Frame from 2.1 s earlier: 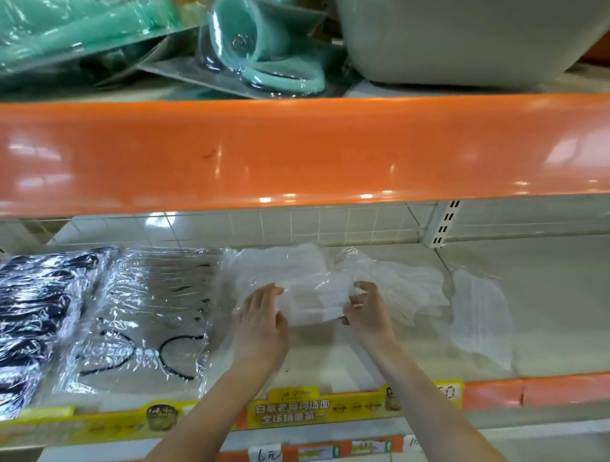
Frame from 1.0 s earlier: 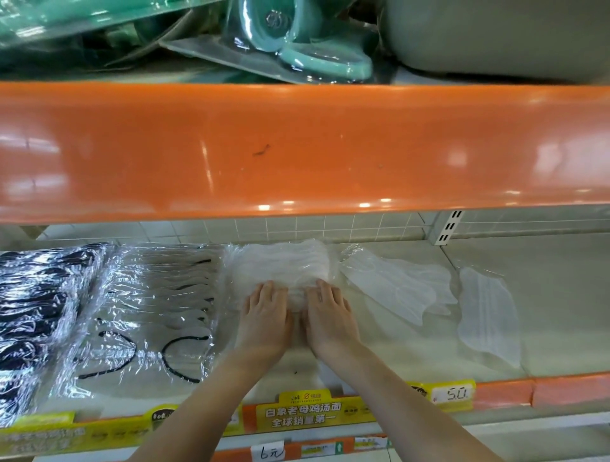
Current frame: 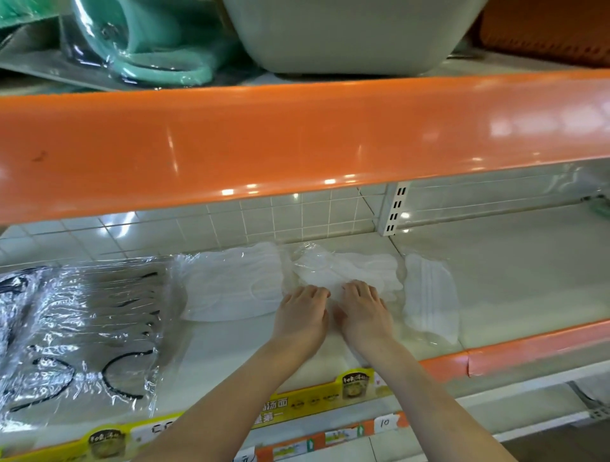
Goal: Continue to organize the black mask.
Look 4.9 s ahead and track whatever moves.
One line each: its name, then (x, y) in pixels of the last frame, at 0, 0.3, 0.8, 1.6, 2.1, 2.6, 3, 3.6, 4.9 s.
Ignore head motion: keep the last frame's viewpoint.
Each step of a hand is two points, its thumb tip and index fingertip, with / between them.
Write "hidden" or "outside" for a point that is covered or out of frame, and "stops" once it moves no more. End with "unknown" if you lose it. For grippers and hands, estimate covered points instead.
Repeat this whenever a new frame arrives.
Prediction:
white mask in clear wrapper: (334, 280) (339, 283) (345, 282) (295, 282) (247, 291) (238, 310) (243, 304) (236, 304) (241, 311)
left hand: (320, 300)/(327, 287) (331, 307)/(335, 294) (315, 308)/(325, 286) (254, 270)/(257, 271) (200, 295)/(205, 287) (247, 323)/(238, 293) (233, 330)/(236, 304) unknown
right hand: (338, 304)/(342, 281) (352, 306)/(349, 292) (372, 296)/(368, 297) (303, 335)/(310, 291) (296, 320)/(283, 313) (277, 313)/(271, 303) (268, 316)/(266, 301) (259, 312)/(260, 296) (351, 295)/(350, 288)

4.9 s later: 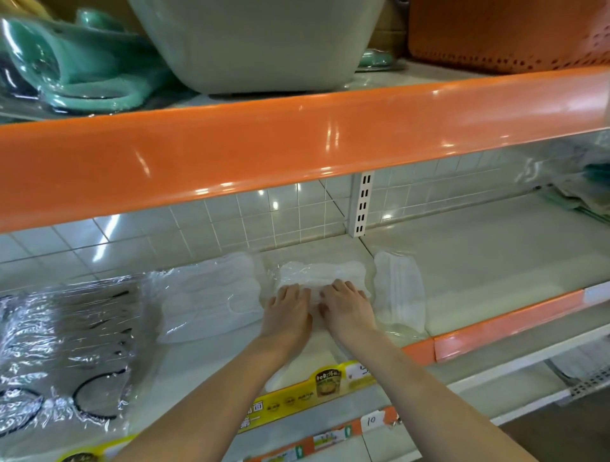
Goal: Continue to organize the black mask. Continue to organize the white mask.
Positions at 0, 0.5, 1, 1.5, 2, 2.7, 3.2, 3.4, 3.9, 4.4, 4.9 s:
white mask in clear wrapper: (322, 278) (321, 280) (311, 275) (237, 291) (207, 313) (207, 320) stops
white mask in clear wrapper: hidden hidden (313, 289) (313, 289) (313, 289) (313, 289) (313, 289) (313, 289) (317, 287) (318, 282) (312, 259)
left hand: (305, 303)/(309, 289) (300, 297)/(304, 281) (278, 282)/(285, 273) (199, 304)/(211, 281) (180, 328)/(190, 308) (210, 330)/(211, 305) (224, 324)/(238, 297) (260, 310)/(272, 292) (300, 306)/(303, 293) (295, 305)/(308, 278) (274, 275)/(288, 252)
right hand: (323, 296)/(322, 289) (330, 289)/(332, 292) (343, 291)/(341, 289) (280, 285)/(270, 279) (253, 319)/(237, 316) (224, 330)/(225, 303) (252, 314)/(253, 302) (300, 303)/(300, 286) (338, 307)/(342, 293) (355, 294)/(349, 290) (350, 285)/(341, 274)

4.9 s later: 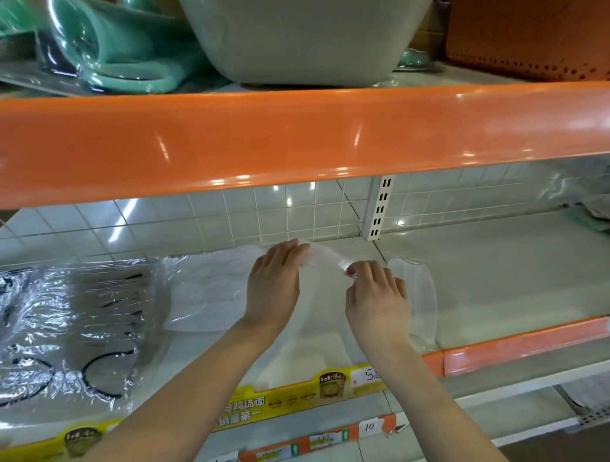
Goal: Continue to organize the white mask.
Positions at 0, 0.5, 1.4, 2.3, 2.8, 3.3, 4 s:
white mask in clear wrapper: (326, 259) (234, 288) (216, 316) (222, 323) stops
white mask in clear wrapper: (417, 297) (417, 297) (417, 297) (417, 297) (411, 298) (380, 295) (307, 309)
left hand: (286, 271)/(302, 250) (204, 292)/(207, 287) (203, 360)/(205, 329) (279, 331)/(279, 327) (363, 344)/(361, 346) (379, 315)/(381, 308) (262, 292)/(260, 289)
right hand: (362, 289)/(354, 277) (285, 306)/(267, 291) (251, 353)/(246, 327) (308, 316)/(302, 302) (376, 327)/(402, 305) (391, 327)/(387, 312) (366, 289)/(345, 304)

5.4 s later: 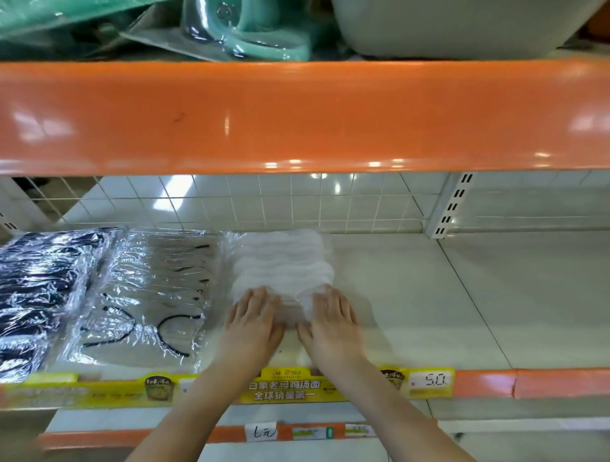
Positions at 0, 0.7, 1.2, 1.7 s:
white mask in clear wrapper: (289, 299) (278, 297) (272, 301) (270, 300)
left hand: (278, 332)/(269, 317) (281, 321)/(265, 314) (197, 318)/(203, 304) (183, 331)/(175, 320)
right hand: (298, 338)/(315, 309) (293, 296)/(307, 275) (268, 342)/(281, 313) (243, 306)/(261, 282)

